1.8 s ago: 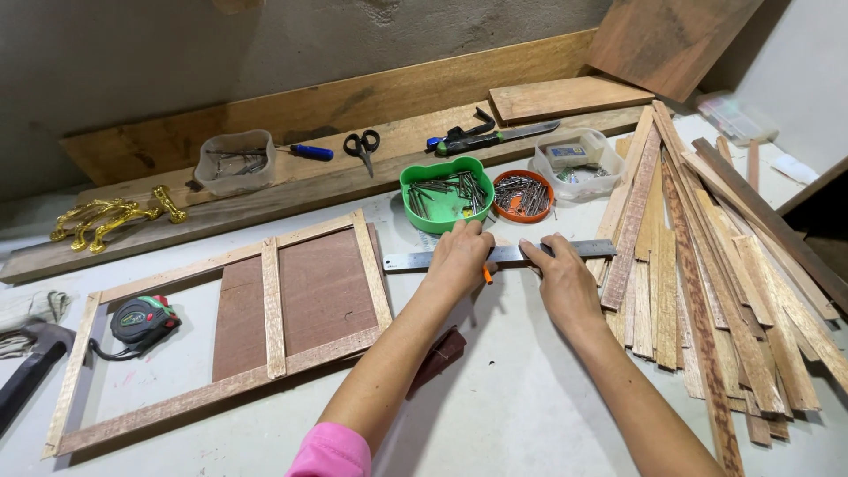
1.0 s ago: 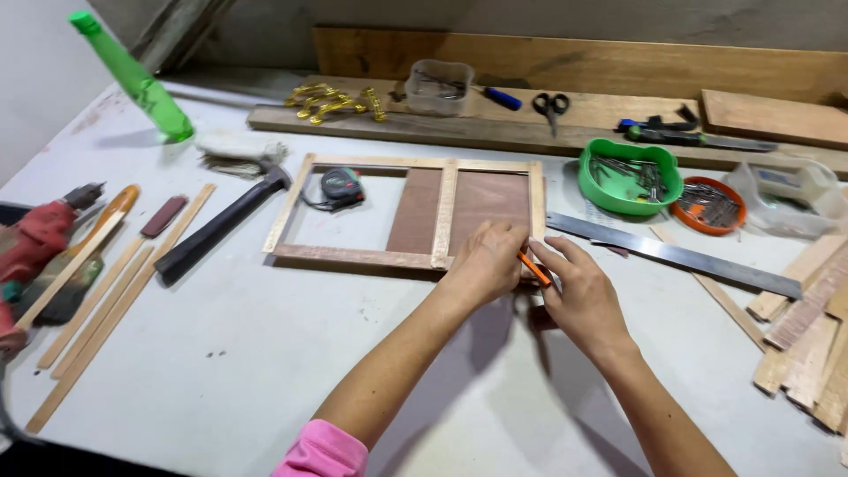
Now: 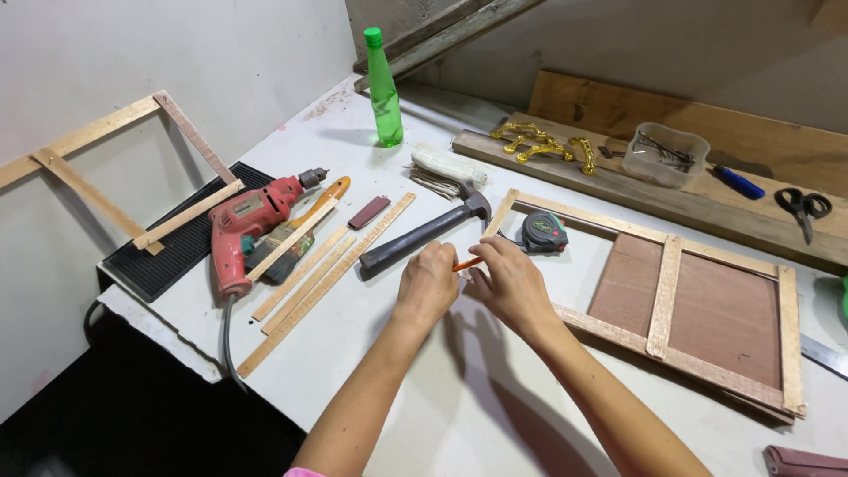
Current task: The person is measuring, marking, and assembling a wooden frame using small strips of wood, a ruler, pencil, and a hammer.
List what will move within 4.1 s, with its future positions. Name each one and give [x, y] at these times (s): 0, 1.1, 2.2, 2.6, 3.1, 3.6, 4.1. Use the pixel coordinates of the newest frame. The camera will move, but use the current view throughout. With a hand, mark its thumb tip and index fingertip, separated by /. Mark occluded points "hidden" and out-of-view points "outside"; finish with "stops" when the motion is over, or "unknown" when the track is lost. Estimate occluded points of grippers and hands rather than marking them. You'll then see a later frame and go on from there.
orange pencil: [466, 265] [435, 265] stops
left hand: [447, 267]/[446, 266] [505, 289]/[504, 279] outside outside outside outside outside
right hand: [472, 272]/[474, 252] [518, 321]/[519, 289] outside outside outside outside outside

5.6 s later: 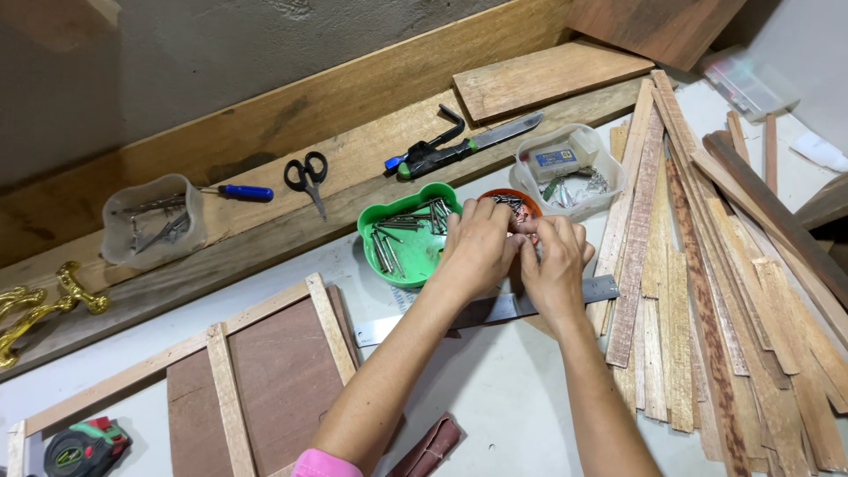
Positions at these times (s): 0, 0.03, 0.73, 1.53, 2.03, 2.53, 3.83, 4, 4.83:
left hand: [515, 239]/[507, 224] [515, 242]/[506, 225] [372, 363]/[361, 355] outside outside outside outside outside outside
right hand: [521, 241]/[523, 230] [521, 242]/[522, 230] [378, 371]/[381, 351] outside outside outside outside outside outside

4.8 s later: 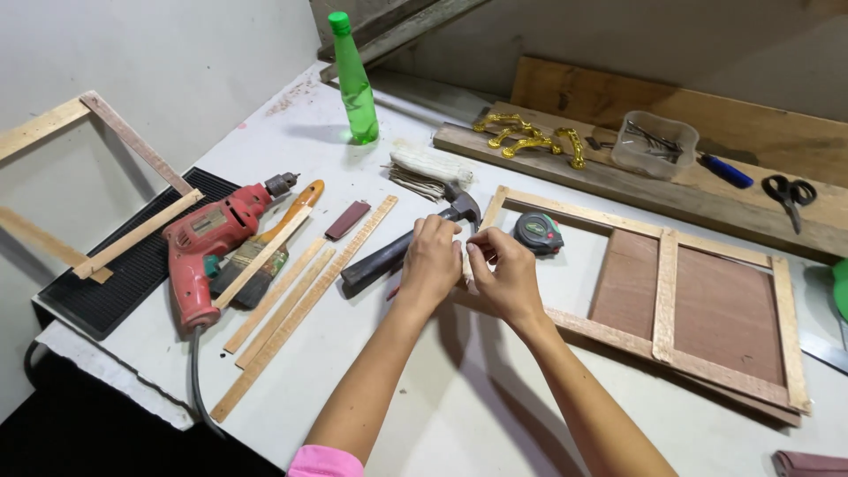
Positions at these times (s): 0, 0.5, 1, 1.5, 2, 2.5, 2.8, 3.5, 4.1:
black-handled claw hammer: [400, 249] [400, 248] [439, 260] [590, 344] [616, 368] [615, 372] [615, 370] [597, 367] [605, 373]
small metal nail: [468, 244] [454, 229] [521, 251] [688, 325] [682, 349] [681, 352] [677, 351] [657, 347] [658, 347]
left hand: [458, 244]/[457, 230] [438, 231]/[434, 209] [476, 229]/[464, 204] [633, 322]/[608, 315] [661, 349]/[630, 337] [660, 358]/[630, 340] [663, 356]/[634, 335] [645, 350]/[617, 340] [653, 361]/[628, 345]
right hand: [470, 245]/[473, 242] [456, 232]/[459, 227] [523, 255]/[525, 249] [695, 330]/[694, 325] [687, 355]/[684, 350] [687, 358]/[686, 351] [683, 358]/[682, 352] [663, 357]/[662, 349] [662, 356]/[663, 353]

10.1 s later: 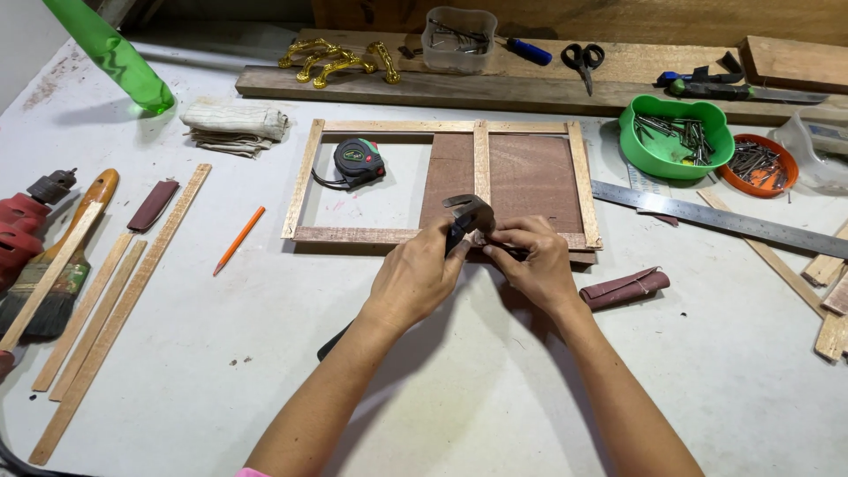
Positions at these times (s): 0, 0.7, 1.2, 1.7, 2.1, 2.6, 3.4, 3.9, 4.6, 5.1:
black-handled claw hammer: [404, 276] [397, 275] [397, 278] [400, 268] [393, 271] [392, 279] [245, 264] [224, 196] [232, 145] [237, 151]
left hand: [466, 242]/[446, 228] [459, 242]/[440, 231] [459, 242]/[441, 234] [456, 232]/[441, 222] [449, 235]/[432, 223] [443, 253]/[427, 245] [274, 235]/[262, 202] [247, 174]/[240, 144] [252, 132]/[251, 105] [258, 136]/[254, 107]
right hand: [489, 250]/[492, 238] [488, 248]/[490, 236] [488, 249]/[489, 236] [487, 246]/[488, 234] [487, 248]/[487, 228] [480, 245]/[485, 218] [297, 238]/[263, 199] [274, 169]/[246, 140] [277, 132]/[255, 99] [280, 131]/[260, 103]

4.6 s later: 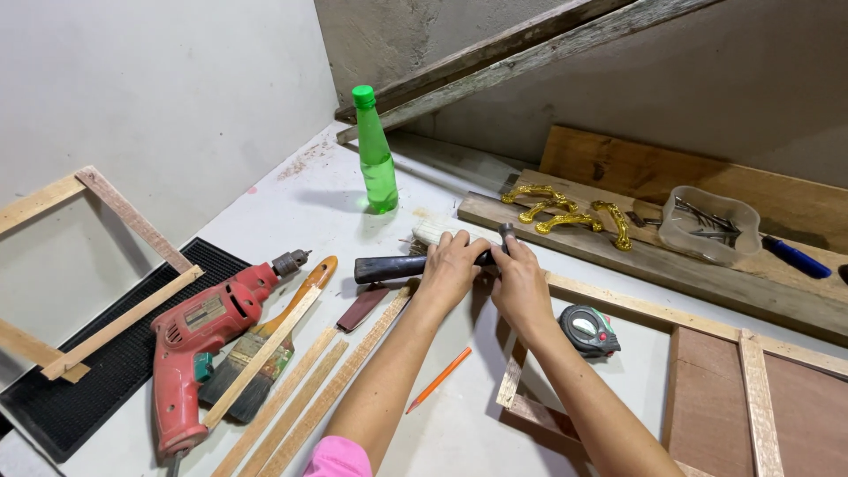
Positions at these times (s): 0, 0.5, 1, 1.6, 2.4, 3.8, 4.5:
black-handled claw hammer: [435, 264] [434, 269] [428, 276] [436, 285] [436, 285] hidden hidden
left hand: [474, 271]/[486, 249] [475, 273]/[484, 248] [493, 297]/[505, 271] [595, 435]/[604, 407] outside outside outside
right hand: [504, 281]/[494, 245] [503, 279]/[493, 247] [517, 312]/[511, 277] [613, 462]/[610, 418] outside outside outside

